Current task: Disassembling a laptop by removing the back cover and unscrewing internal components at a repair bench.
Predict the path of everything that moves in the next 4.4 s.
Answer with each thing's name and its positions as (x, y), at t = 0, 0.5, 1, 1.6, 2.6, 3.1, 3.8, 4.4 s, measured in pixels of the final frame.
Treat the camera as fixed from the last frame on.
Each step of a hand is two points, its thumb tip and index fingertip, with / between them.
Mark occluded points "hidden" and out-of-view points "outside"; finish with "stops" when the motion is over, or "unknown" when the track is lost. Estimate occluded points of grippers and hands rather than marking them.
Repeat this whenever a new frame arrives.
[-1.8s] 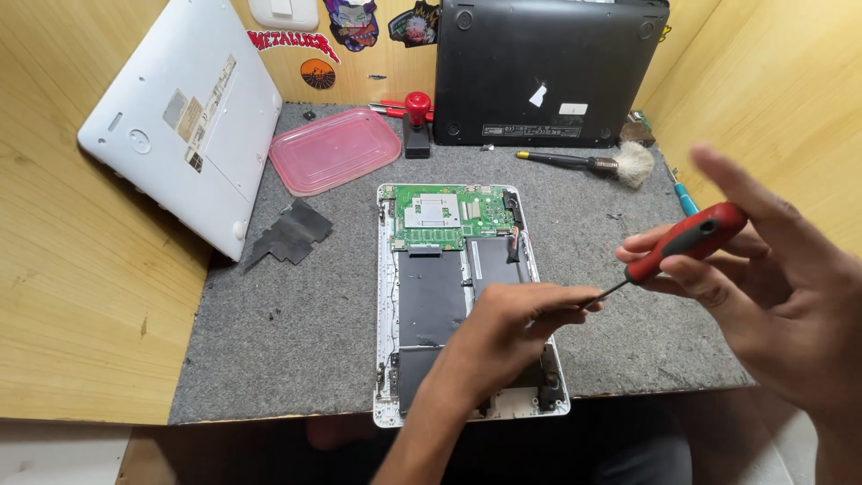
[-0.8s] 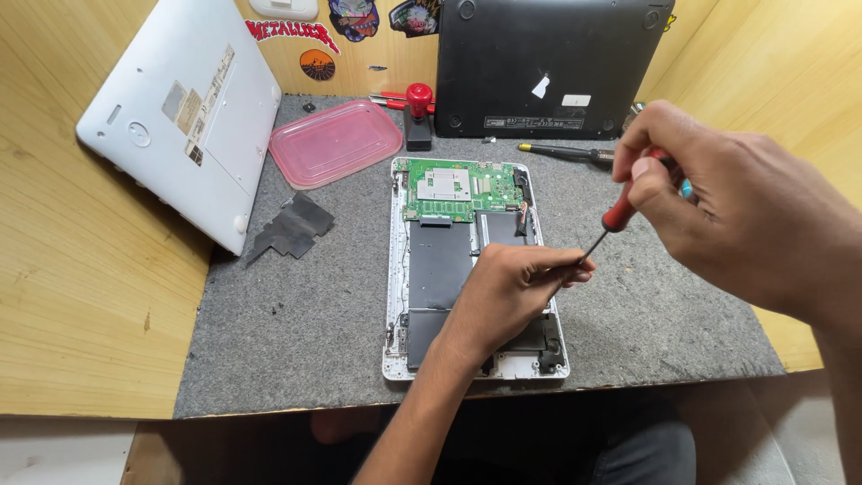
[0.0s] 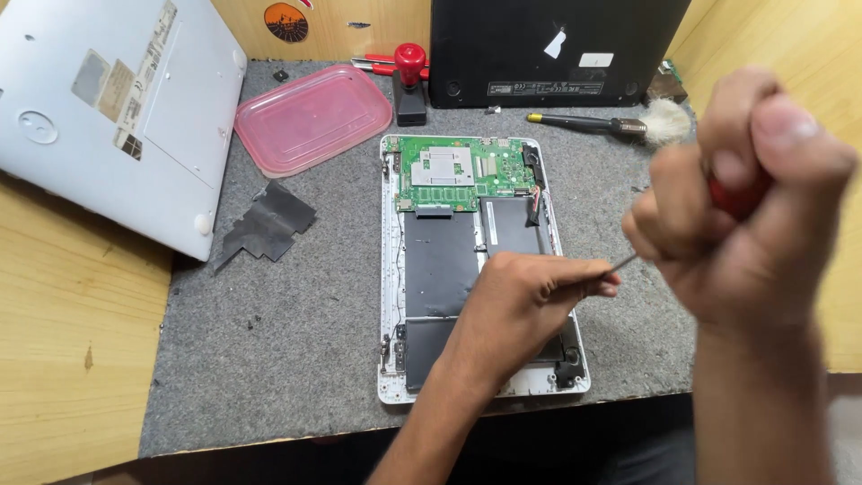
red-handled screwdriver: (630, 259) (685, 237) (627, 257) (686, 231) (704, 253) (693, 239) (684, 252) (696, 261)
left hand: (609, 300)/(621, 277) (605, 292)/(619, 280) (612, 298)/(615, 272) (630, 273)/(659, 255) (664, 299)/(667, 278) (673, 293)/(648, 270) (657, 299)/(653, 284) (662, 292)/(651, 276)
right hand: (782, 140)/(756, 214) (819, 129)/(765, 170) (772, 129)/(746, 205) (846, 130)/(842, 180) (767, 228)/(756, 181) (755, 233)/(733, 194) (769, 220)/(749, 160) (764, 237)/(734, 175)

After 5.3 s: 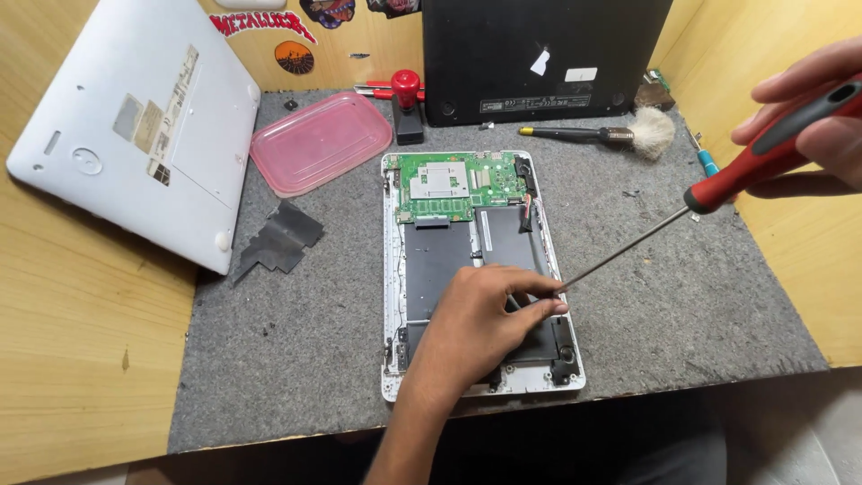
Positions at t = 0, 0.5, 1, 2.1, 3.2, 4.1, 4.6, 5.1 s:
red-handled screwdriver: (700, 199) hidden hidden (701, 229) (755, 192) (706, 261) (690, 236) (671, 236)
opened white laptop with exposed battery and motherboard: (474, 267) (474, 267) (474, 267) (490, 275) (484, 249) stops
left hand: (568, 309)/(564, 281) (282, 306)/(285, 279) (432, 325)/(425, 282) (382, 362)/(466, 291) (520, 339)/(536, 285) (519, 332)/(522, 290) stops

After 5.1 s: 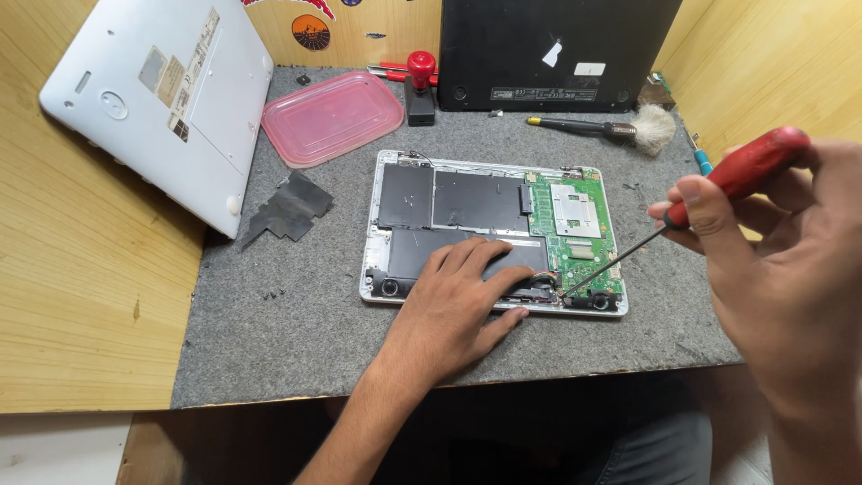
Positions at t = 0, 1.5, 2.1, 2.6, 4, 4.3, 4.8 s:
red-handled screwdriver: (675, 217) (701, 233) (697, 237) (691, 239) (636, 218) (650, 218) (640, 233)
left hand: (521, 313)/(526, 273) (431, 343)/(432, 302) (428, 341)/(431, 301) (431, 336)/(432, 297) (597, 281)/(605, 255) (597, 280)/(609, 254) (599, 285)/(607, 264)
right hand: (694, 178)/(744, 172) (754, 193)/(720, 194) (740, 199)/(766, 187) (726, 210)/(761, 187) (701, 141)/(667, 163) (731, 147)/(697, 151) (699, 171)/(675, 170)

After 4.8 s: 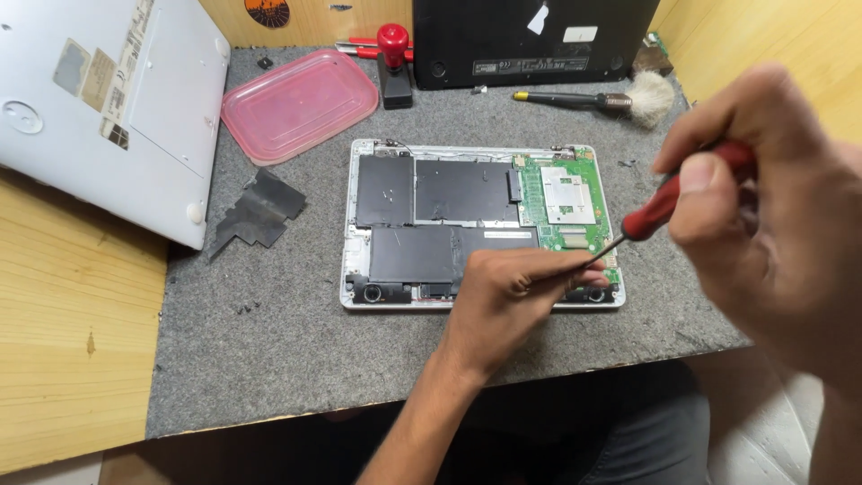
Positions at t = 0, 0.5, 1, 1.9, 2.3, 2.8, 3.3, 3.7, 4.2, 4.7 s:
red-handled screwdriver: (636, 226) (624, 260) (619, 248) (611, 230) (557, 206) (596, 222) (637, 227) (628, 237) (660, 258) (691, 277)
left hand: (593, 281)/(601, 259) (600, 283)/(613, 259) (577, 290)/(616, 261) (585, 278)/(588, 258) (561, 262)/(569, 255) (586, 268)/(589, 253) (592, 271)/(603, 258) (587, 276)/(600, 261) (562, 293)/(557, 305) (617, 305)/(652, 272)
right hand: (702, 157)/(674, 156) (787, 103)/(764, 192) (725, 162)/(743, 207) (633, 173)/(639, 185) (556, 266)/(534, 220) (670, 51)/(676, 142) (772, 76)/(755, 165) (763, 114)/(748, 195) (602, 231)/(591, 235) (828, 235)/(759, 232)

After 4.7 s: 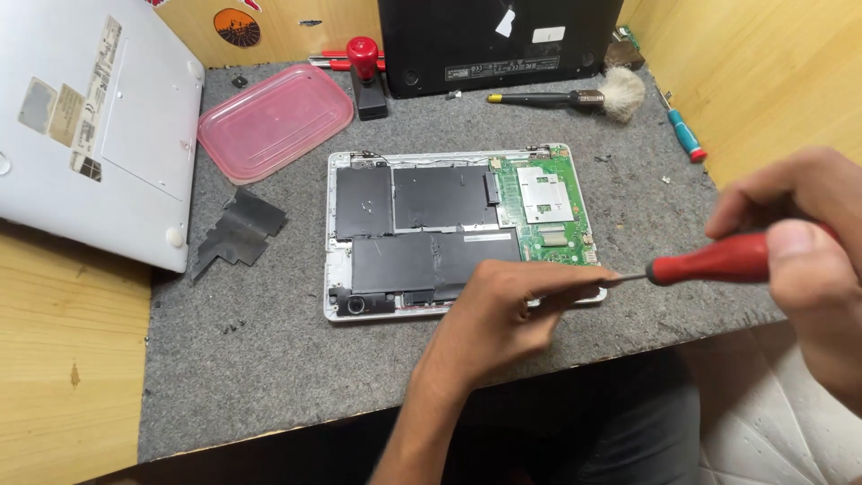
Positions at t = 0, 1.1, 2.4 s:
red-handled screwdriver: (659, 272) (604, 235) (611, 224)
left hand: (591, 302)/(621, 269) (569, 276)/(578, 251) (585, 280)/(581, 254)
right hand: (782, 227)/(722, 225) (622, 167)/(638, 177) outside/(796, 207)

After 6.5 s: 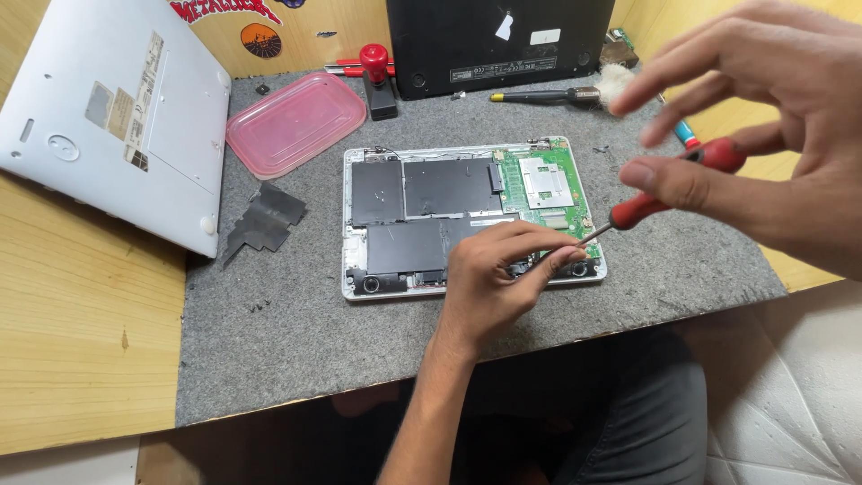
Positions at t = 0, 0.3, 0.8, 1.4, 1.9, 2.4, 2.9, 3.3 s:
red-handled screwdriver: (622, 217) (595, 213) (606, 198) (648, 170) (720, 132) (647, 175) (648, 181) (646, 182)
left hand: (578, 254)/(579, 247) (582, 259)/(563, 249) (574, 249)/(575, 235) (559, 238)/(553, 223) (530, 280)/(527, 270) (532, 273)/(517, 270) (525, 278)/(523, 265) (526, 268)/(514, 262)
right hand: (621, 167)/(631, 117) (618, 217)/(580, 148) (635, 171)/(601, 69) (703, 129)/(685, 70) (812, 77)/(804, 41) (706, 161)/(700, 148) (701, 170)/(693, 159) (701, 169)/(693, 160)

